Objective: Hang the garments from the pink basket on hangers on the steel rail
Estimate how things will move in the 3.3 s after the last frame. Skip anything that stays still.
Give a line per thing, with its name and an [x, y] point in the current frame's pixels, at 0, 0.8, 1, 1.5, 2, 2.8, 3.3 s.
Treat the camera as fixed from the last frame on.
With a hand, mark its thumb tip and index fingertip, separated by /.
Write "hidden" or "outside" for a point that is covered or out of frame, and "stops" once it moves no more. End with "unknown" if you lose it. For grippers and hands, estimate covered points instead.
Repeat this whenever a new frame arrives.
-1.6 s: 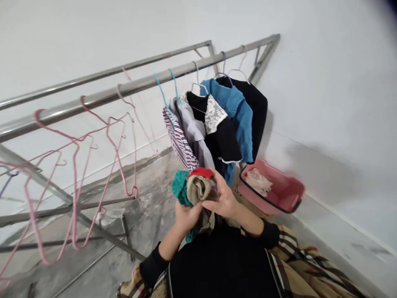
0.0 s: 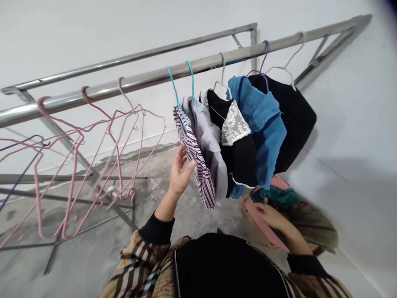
purple and white striped garment: [196, 159] [190, 159] [190, 165] [181, 166] [182, 187] [228, 226] hidden
left hand: [195, 162]/[184, 146] [204, 173]/[200, 179] [195, 181]/[199, 182] [188, 190]/[194, 187] [189, 188]/[193, 185] [220, 159]/[209, 142] [221, 144]/[213, 141]
right hand: [248, 208]/[248, 207] [203, 184]/[199, 175] [201, 187]/[193, 176] [189, 183]/[188, 181] [185, 188]/[186, 184] [226, 217]/[227, 220] unknown

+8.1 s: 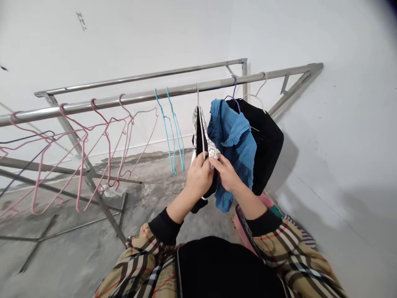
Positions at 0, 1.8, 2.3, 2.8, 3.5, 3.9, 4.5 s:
black top with white lace collar: [203, 157] hidden [246, 227] stops
blue ruffled blouse: [233, 147] [233, 147] [233, 147] [240, 143] [240, 157] [230, 162] [232, 154]
left hand: [212, 166]/[215, 158] [198, 165]/[187, 149] [199, 180]/[192, 172] [257, 144]/[238, 124] [249, 148]/[245, 146] [228, 158]/[232, 154] [237, 165]/[235, 156]

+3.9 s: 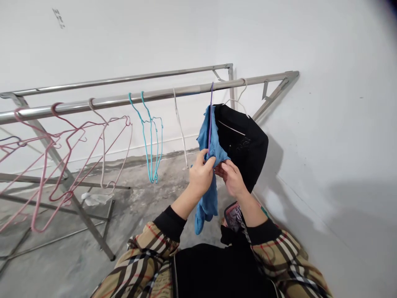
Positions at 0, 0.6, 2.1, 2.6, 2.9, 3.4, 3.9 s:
blue ruffled blouse: [208, 170] [213, 161] [249, 219] [252, 227] [253, 232] [255, 238] [255, 238]
black beaded garment: [244, 147] [244, 147] [244, 147] [232, 154] [236, 153] [244, 162] [236, 168]
left hand: [209, 164]/[214, 160] [218, 172]/[216, 163] [252, 217]/[256, 200] [244, 154]/[231, 136] [248, 147]/[235, 132] [247, 141]/[241, 143] [235, 147]/[231, 146]
right hand: [220, 164]/[216, 163] [218, 159]/[219, 161] [234, 236]/[235, 218] unknown

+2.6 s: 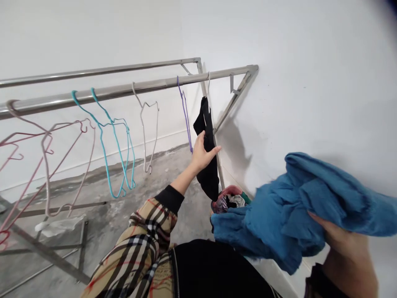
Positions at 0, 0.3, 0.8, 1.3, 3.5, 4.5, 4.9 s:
black top with white lace collar: [221, 225] [221, 225] [221, 225] [221, 225] [222, 262] hidden hidden
blue ruffled blouse: [237, 211] [239, 215] [241, 221] stops
black beaded garment: [207, 149] [211, 148] [217, 156] [211, 163] hidden hidden [250, 186]
left hand: [220, 147]/[206, 132] [223, 140]/[210, 127] [220, 134]/[216, 137] [211, 142]/[207, 141] unknown

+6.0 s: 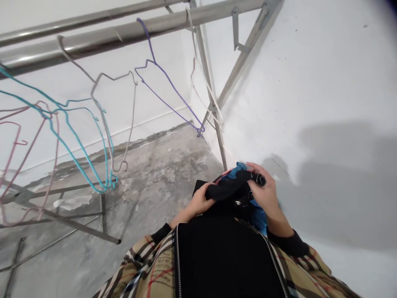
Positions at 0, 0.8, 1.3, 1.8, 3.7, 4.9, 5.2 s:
black beaded garment: [231, 195] [176, 222] [115, 278] outside outside outside outside
left hand: [216, 199]/[216, 186] [169, 231]/[167, 214] [114, 294]/[117, 287] outside unknown
right hand: [248, 180]/[245, 166] [172, 214]/[165, 210] [99, 267]/[91, 264] [47, 295]/[42, 287] unknown

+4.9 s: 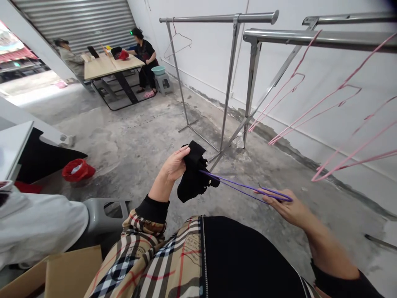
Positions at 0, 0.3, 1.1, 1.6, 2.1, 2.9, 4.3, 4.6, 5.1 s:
black beaded garment: [195, 172] [204, 182] [220, 183] [216, 178] [205, 185] [208, 176] [214, 189] [214, 183] [211, 179]
purple hanger: [248, 187] [229, 185] [241, 185] [236, 165] [232, 177] [200, 163] [200, 172] [198, 168] [195, 170]
left hand: [193, 149]/[195, 147] [215, 165]/[217, 162] [223, 173]/[227, 168] [216, 161]/[216, 154] [210, 172]/[210, 165] [178, 158]/[180, 153] [186, 174]/[183, 171] [183, 170]/[180, 165] [183, 173]/[183, 171]
right hand: [263, 196]/[254, 192] [234, 184]/[229, 186] [248, 183]/[239, 183] [259, 187]/[256, 187] [239, 183]/[236, 177] [264, 181]/[262, 179] [268, 184]/[264, 181] [262, 187]/[256, 182] [258, 183]/[258, 170]

